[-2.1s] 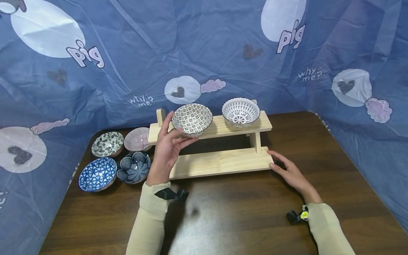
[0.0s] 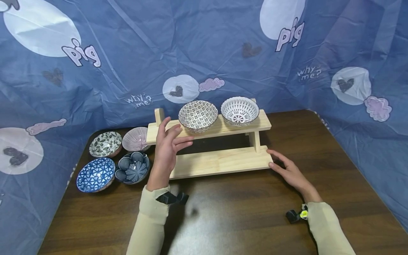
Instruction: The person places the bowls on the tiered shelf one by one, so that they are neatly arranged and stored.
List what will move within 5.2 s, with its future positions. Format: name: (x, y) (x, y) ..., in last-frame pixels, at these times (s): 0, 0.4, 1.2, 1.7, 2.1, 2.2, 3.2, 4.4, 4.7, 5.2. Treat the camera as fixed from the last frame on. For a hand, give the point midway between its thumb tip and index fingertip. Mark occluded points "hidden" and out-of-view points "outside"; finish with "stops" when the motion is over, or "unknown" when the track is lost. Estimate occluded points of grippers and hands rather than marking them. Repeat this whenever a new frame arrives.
left hand: (174, 123) (175, 132) (168, 147) (155, 158) (133, 164) (130, 165) (94, 179) (82, 186) (85, 183) (88, 177)

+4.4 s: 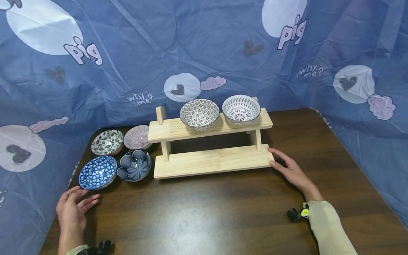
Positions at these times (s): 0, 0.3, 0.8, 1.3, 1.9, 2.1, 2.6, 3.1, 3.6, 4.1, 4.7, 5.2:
blue triangle-patterned bowl: (98, 173) (98, 173) (98, 173) (98, 173) (97, 173) (97, 173) (96, 172) (93, 172) (94, 168) (101, 162) (109, 158) (118, 154)
left hand: (84, 184) (87, 181) (90, 175) (89, 174) (89, 175) (88, 175) (87, 175) (85, 174) (84, 171) (91, 165) (97, 161) (105, 155)

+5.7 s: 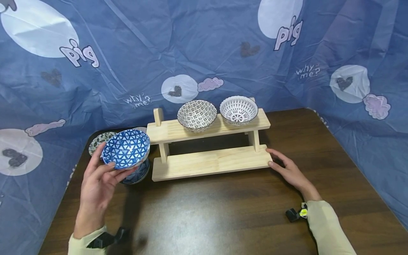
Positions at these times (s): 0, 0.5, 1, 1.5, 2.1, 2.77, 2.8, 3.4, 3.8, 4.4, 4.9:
blue triangle-patterned bowl: (126, 149) (137, 142) (143, 137) (148, 133) (149, 129) (149, 125) stops
left hand: (113, 150) (123, 143) (129, 136) (133, 133) (136, 129) (137, 127) (137, 127) (135, 126) (129, 128) (120, 134) (112, 144)

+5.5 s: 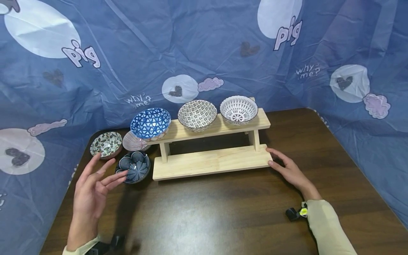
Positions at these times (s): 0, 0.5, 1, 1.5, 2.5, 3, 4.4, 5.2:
left hand: (106, 159) (102, 167) (104, 171) (112, 171) (117, 167) (121, 165) (123, 167) (116, 169)

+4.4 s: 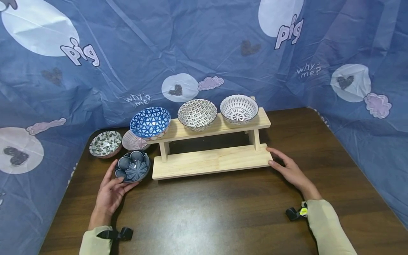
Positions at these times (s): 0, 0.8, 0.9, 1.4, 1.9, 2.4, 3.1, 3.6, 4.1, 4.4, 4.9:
dark blue flower-patterned bowl: (133, 167) (126, 169) (126, 169) (127, 170) (136, 170) (145, 169) (158, 167) (169, 166) (180, 165) (186, 164) (199, 162)
left hand: (123, 166) (116, 169) (114, 170) (116, 170) (123, 169) (132, 168) (144, 165) (155, 163) (166, 162) (172, 161) (184, 160)

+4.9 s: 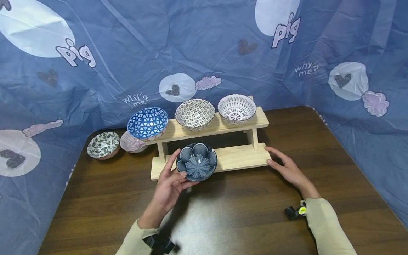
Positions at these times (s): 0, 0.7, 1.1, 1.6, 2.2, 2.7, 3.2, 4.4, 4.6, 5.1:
dark blue flower-patterned bowl: (197, 162) (211, 159) (218, 157) (224, 155) (231, 153) (237, 151) (240, 151) stops
left hand: (182, 160) (195, 157) (202, 155) (208, 152) (214, 151) (221, 149) (224, 149) (220, 148) (216, 149) (203, 153)

